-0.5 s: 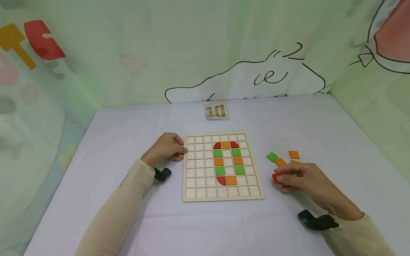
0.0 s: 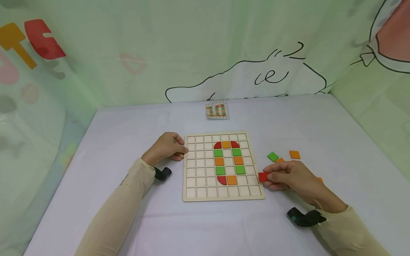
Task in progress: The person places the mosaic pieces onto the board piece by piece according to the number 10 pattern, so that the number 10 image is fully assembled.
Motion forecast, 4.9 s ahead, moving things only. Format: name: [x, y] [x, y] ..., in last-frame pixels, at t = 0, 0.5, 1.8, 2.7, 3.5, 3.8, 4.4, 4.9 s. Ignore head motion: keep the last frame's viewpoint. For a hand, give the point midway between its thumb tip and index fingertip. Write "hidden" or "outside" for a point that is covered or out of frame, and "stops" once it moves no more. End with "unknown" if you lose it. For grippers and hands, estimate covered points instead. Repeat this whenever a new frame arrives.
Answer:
red quarter-circle tile: [263, 177] [253, 177] [242, 179] stops
orange square tile: [295, 154] [295, 154] [295, 154] [295, 154] [295, 154] [294, 154] [291, 154] [267, 142]
right hand: [274, 173] [263, 173] [253, 176] [253, 175] [297, 150] [306, 154] [298, 151] [276, 138]

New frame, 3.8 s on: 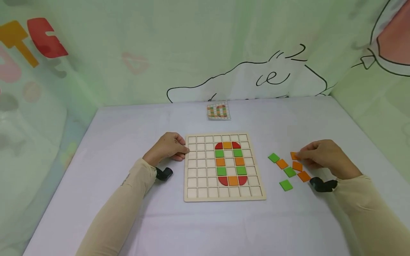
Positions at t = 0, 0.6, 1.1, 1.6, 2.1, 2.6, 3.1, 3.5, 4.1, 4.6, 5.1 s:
orange square tile: [295, 156] [292, 155] [268, 143] [243, 138] [220, 139] [204, 143] [196, 145] [194, 146] stops
right hand: [307, 155] [299, 153] [278, 139] [253, 135] [231, 136] [215, 139] [207, 142] [205, 142] stops

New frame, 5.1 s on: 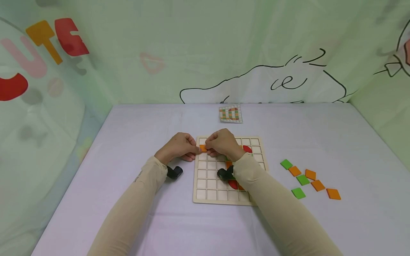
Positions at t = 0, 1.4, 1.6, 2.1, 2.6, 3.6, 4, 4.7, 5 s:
green square tile: [286, 164] [285, 164] [285, 163] [270, 154] [250, 147] [220, 147] [214, 148] stops
right hand: [214, 145] [294, 165] [294, 165] [280, 150] [260, 143] [230, 143] [225, 144] stops

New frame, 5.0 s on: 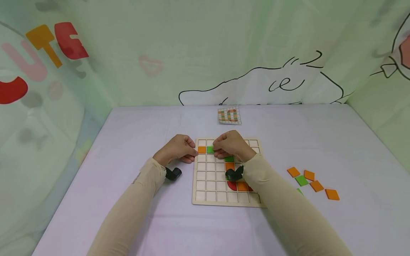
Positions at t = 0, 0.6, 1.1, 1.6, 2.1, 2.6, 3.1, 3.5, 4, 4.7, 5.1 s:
orange square tile: [293, 172] [293, 172] [293, 172] [292, 171] [287, 168] [275, 164] [243, 154] [225, 154] [214, 156] [211, 157] [211, 158]
right hand: [222, 146] [251, 146] [302, 163] [304, 174] [296, 168] [283, 160] [254, 152] [236, 151] [225, 153] stops

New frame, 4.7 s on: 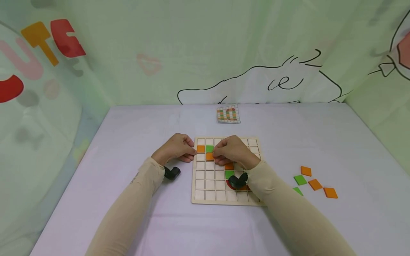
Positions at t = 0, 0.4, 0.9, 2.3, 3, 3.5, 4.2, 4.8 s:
green square tile: [300, 180] [300, 180] hidden [294, 178] [247, 163] [218, 163] [210, 164] [210, 165]
right hand: [222, 153] [223, 153] [261, 154] [302, 175] [258, 160] [230, 160] [221, 161] [243, 158]

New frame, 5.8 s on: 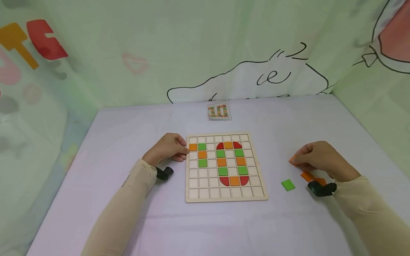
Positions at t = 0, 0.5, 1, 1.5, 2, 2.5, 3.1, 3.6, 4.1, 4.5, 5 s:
orange square tile: [294, 161] [267, 151] [232, 154] [211, 167] [205, 171] stops
green square tile: [288, 185] [288, 185] [288, 185] [288, 185] [288, 185] [288, 185] [288, 185] [287, 184] [285, 183] [274, 182] [231, 179]
right hand: [302, 161] [276, 148] [242, 150] [222, 164] [215, 167] [215, 169] [230, 165] [298, 182] [295, 183] [282, 178] [242, 175]

